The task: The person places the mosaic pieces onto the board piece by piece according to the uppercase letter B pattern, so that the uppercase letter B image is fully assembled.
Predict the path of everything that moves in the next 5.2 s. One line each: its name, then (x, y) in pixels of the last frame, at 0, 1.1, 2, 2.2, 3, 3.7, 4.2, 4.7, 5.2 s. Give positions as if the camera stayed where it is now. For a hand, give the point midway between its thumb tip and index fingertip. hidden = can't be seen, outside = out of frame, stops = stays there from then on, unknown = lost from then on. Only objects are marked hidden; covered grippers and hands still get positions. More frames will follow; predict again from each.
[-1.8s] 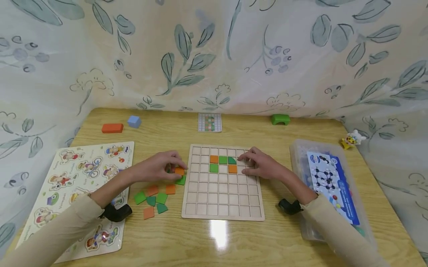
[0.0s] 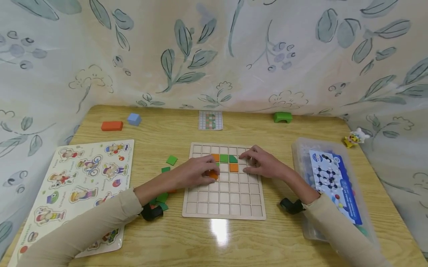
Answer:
left hand: (217, 179) (166, 170) (171, 162) (172, 159) (172, 156) (173, 159) stops

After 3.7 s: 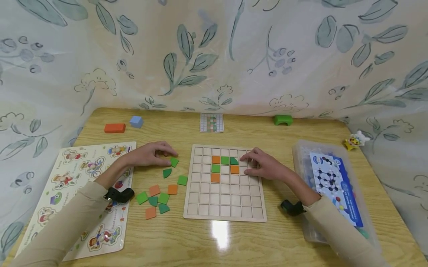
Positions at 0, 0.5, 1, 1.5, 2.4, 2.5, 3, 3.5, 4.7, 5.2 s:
light green square tile: (174, 162) (175, 159) (175, 159) (175, 159) (224, 174) (225, 177) stops
left hand: (174, 161) (175, 160) (175, 161) (176, 161) (227, 177) (228, 179) (230, 182) (229, 182) (184, 163) (167, 165)

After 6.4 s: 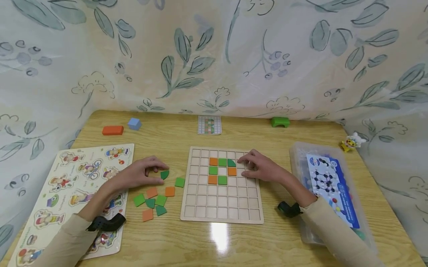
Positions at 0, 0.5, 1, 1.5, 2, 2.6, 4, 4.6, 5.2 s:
dark green quarter-circle tile: (165, 174) (164, 175) (165, 175) (166, 176) (172, 169) (231, 181) (231, 179) hidden hidden
left hand: (166, 176) (167, 177) (167, 178) (168, 180) (176, 173) (234, 186) stops

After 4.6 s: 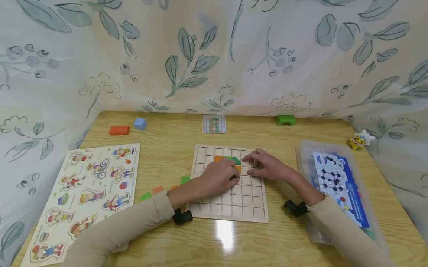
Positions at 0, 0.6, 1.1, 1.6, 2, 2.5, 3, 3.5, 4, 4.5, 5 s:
left hand: (239, 182) (241, 182) (242, 182) (209, 174) (165, 172) (159, 176) (165, 174) (181, 175) (184, 178) (188, 182) (187, 181)

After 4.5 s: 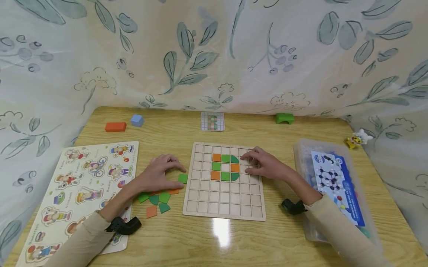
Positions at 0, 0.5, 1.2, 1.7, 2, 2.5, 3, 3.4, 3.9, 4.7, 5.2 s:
light green square tile: (183, 179) (183, 177) (182, 173) (213, 187) stops
orange square tile: (155, 189) (155, 189) (155, 189) (155, 189) (155, 189) (155, 189) (155, 189) (155, 189) (155, 189) (159, 183) (160, 182)
left hand: (186, 180) (185, 179) (185, 175) (215, 191) (217, 192) (219, 192) (176, 186) (154, 188) (156, 187) (161, 183) (162, 184)

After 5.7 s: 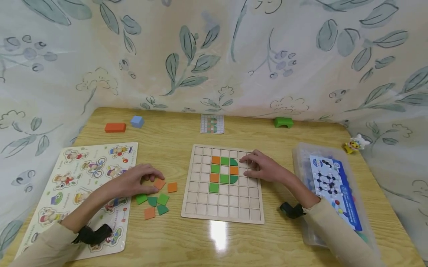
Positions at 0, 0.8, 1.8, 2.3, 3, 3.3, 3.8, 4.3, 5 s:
orange square tile: (159, 183) (164, 179) (213, 198) stops
left hand: (161, 186) (167, 182) (217, 203) (207, 204) (146, 191) (140, 186) (143, 198) stops

